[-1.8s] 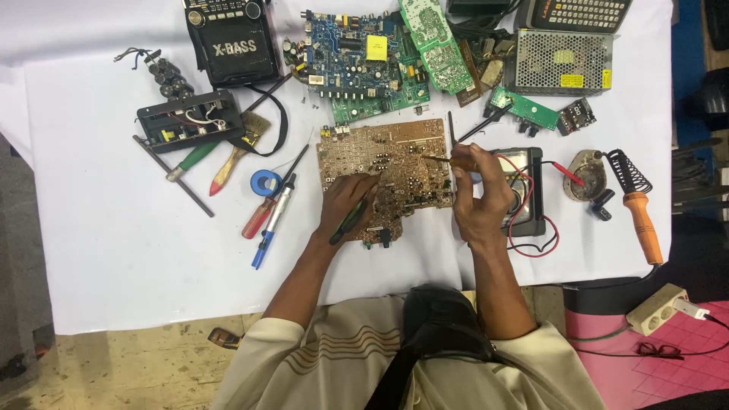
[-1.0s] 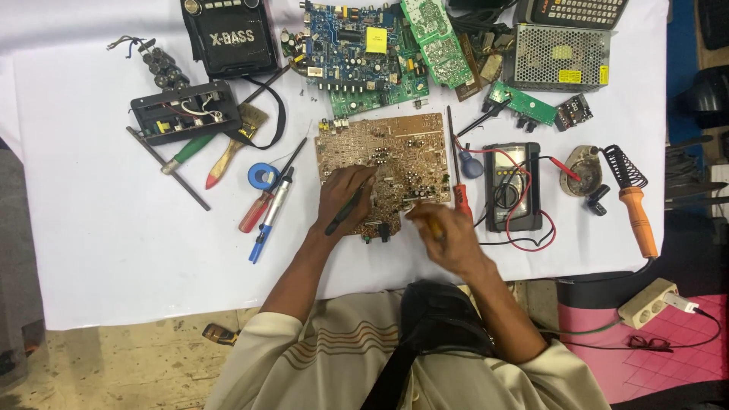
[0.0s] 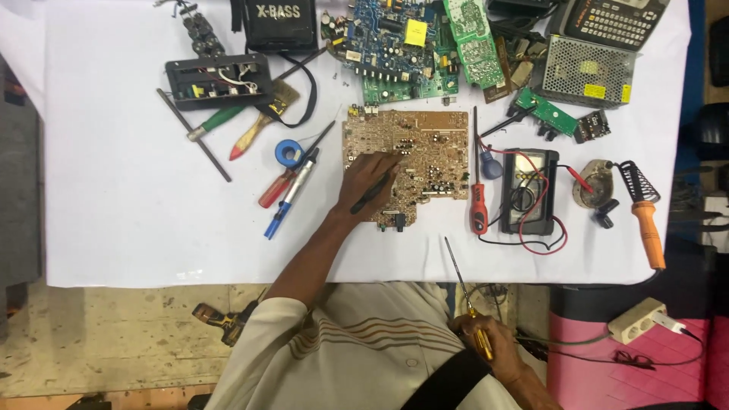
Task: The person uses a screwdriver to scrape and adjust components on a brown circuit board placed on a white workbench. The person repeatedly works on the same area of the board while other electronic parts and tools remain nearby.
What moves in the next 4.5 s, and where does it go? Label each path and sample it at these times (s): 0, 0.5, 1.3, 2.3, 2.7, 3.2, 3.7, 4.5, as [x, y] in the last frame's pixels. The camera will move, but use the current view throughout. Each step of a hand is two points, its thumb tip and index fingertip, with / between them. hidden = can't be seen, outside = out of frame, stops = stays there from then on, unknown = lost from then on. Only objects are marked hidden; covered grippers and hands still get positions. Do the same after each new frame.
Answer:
amber-handled screwdriver: [469, 303] [482, 245] [474, 157] [472, 148] [478, 149] [471, 150] [459, 155] [466, 150]
left hand: [394, 168]/[403, 157] [398, 168]/[403, 159] [396, 156]/[394, 148] [407, 154]/[408, 158] [412, 161]/[410, 167] [410, 165]/[405, 170] stops
right hand: [463, 338]/[470, 329] [471, 279]/[472, 259] [465, 149]/[494, 133] [476, 152]/[498, 131] [479, 152]/[505, 130] [480, 152]/[501, 129] [467, 158]/[484, 137] [474, 156]/[488, 140]

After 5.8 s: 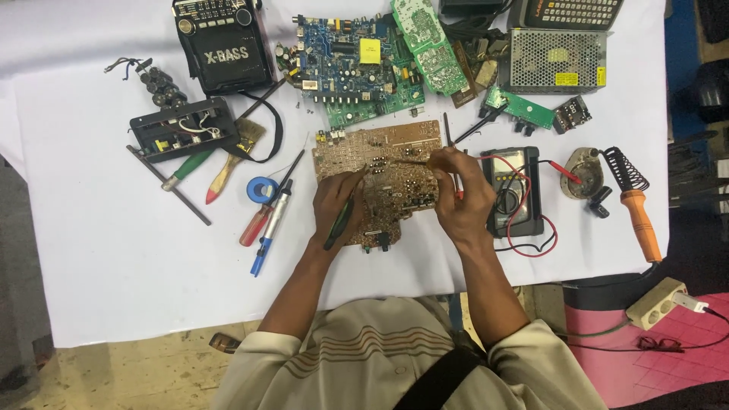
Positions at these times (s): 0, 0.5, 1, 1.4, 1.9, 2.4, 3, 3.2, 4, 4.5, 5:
amber-handled screwdriver: [432, 163] [434, 165] [437, 163] [439, 166] [455, 160] [456, 170] [462, 168] [458, 171] [431, 190] [422, 195] [418, 194]
left hand: [359, 177]/[360, 169] [364, 172]/[361, 171] [361, 183]/[363, 173] [358, 183]/[362, 174] [357, 184]/[363, 174] [358, 185]/[362, 176] [360, 188]/[362, 183] [371, 189]/[370, 186] [374, 196]/[376, 199] [376, 194]/[371, 203] [376, 198]/[371, 205]
right hand: [441, 165]/[446, 149] [443, 167]/[449, 148] [445, 167]/[451, 142] [456, 167]/[462, 139] [471, 165]/[485, 144] [472, 168]/[485, 151] [474, 168]/[487, 149] [467, 173]/[479, 155] [442, 187]/[455, 166] [431, 198]/[444, 181] [427, 194]/[440, 180]

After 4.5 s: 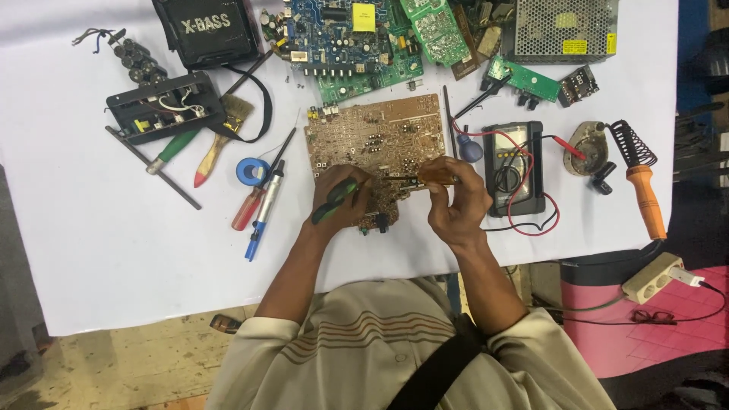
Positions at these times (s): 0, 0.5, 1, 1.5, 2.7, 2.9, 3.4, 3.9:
amber-handled screwdriver: [420, 177] [417, 175] [416, 175] [419, 178] [419, 187] [433, 185] [427, 185] [436, 183]
right hand: [431, 179]/[444, 160] [426, 175]/[439, 159] [420, 179]/[432, 165] [424, 182]/[436, 167] [426, 193]/[438, 180] [439, 185]/[452, 170] [433, 190]/[445, 174] [445, 181]/[459, 164]

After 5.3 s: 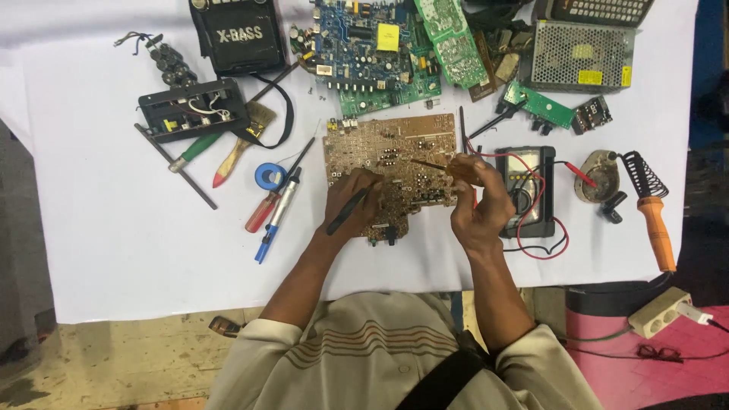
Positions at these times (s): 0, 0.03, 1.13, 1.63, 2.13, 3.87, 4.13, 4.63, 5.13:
amber-handled screwdriver: [449, 170] [448, 169] [442, 172] [452, 148] [414, 140] [410, 137] [408, 139] [414, 140] [414, 140]
green and black scissors: [353, 204] [353, 204] [355, 207] [345, 185] [341, 164] [339, 165] [351, 175] [343, 167] [341, 162]
left hand: [379, 183]/[382, 181] [380, 182]/[383, 180] [375, 188]/[379, 182] [377, 174]/[372, 181] [348, 157]/[361, 146] [346, 153]/[367, 145] [372, 152]/[374, 142] stops
right hand: [462, 179]/[477, 160] [463, 178]/[477, 158] [445, 167]/[472, 141] [455, 134]/[485, 115] [419, 128]/[441, 104] [422, 137]/[447, 112] [421, 140]/[446, 118] stops

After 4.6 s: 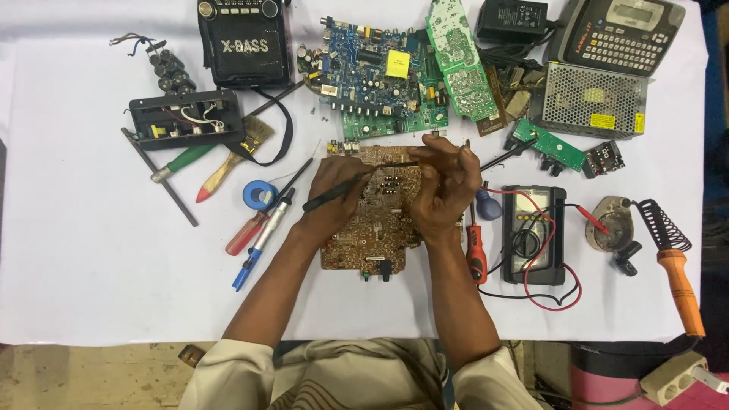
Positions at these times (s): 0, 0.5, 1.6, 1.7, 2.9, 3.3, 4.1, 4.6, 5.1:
amber-handled screwdriver: [420, 163] [420, 163] [402, 163] [401, 166] [403, 168] [397, 170] stops
green and black scissors: [339, 189] [338, 183] [349, 168] [350, 173] [351, 181] [348, 178] [347, 179] stops
left hand: [367, 180]/[373, 169] [367, 175]/[372, 170] [363, 169]/[358, 166] [364, 169]/[357, 166] [360, 170]/[358, 168] stops
right hand: [432, 166]/[465, 147] [430, 163]/[462, 142] [414, 162]/[441, 146] [413, 163]/[441, 146] [418, 171]/[451, 145] [414, 171]/[437, 146] [400, 167]/[427, 157] [403, 167]/[429, 158] [406, 169]/[426, 152]

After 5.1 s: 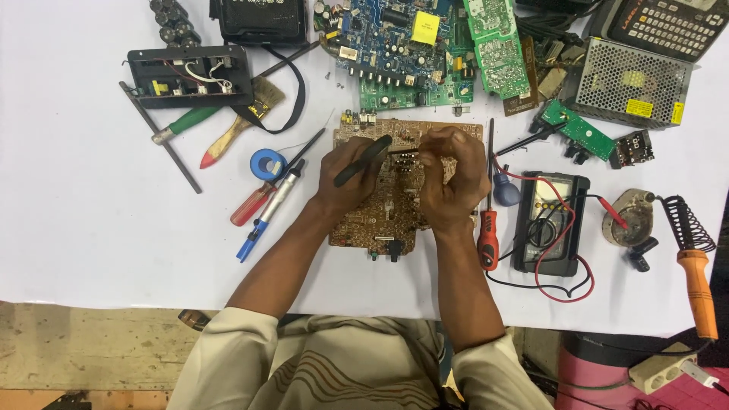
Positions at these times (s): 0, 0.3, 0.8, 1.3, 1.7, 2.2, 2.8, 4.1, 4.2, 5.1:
amber-handled screwdriver: [424, 149] [428, 148] [424, 151] [426, 153] [428, 153] [433, 150] [430, 149] [447, 143] stops
green and black scissors: [364, 161] [367, 165] [367, 166] [365, 165] [365, 161] [364, 162] [362, 163] [359, 172] stops
left hand: [382, 150]/[382, 148] [383, 151]/[383, 152] [384, 153]/[384, 143] [382, 153]/[384, 149] [381, 148]/[380, 153] [382, 150]/[383, 151] [384, 153]/[381, 156] [393, 155]/[396, 158] [391, 154]/[395, 155] [386, 152]/[396, 151]
right hand: [433, 150]/[461, 134] [437, 154]/[476, 122] [432, 155]/[472, 125] [438, 154]/[474, 128] [430, 152]/[475, 131] [443, 149]/[487, 123] [438, 142]/[483, 120] [445, 143]/[490, 122] stops

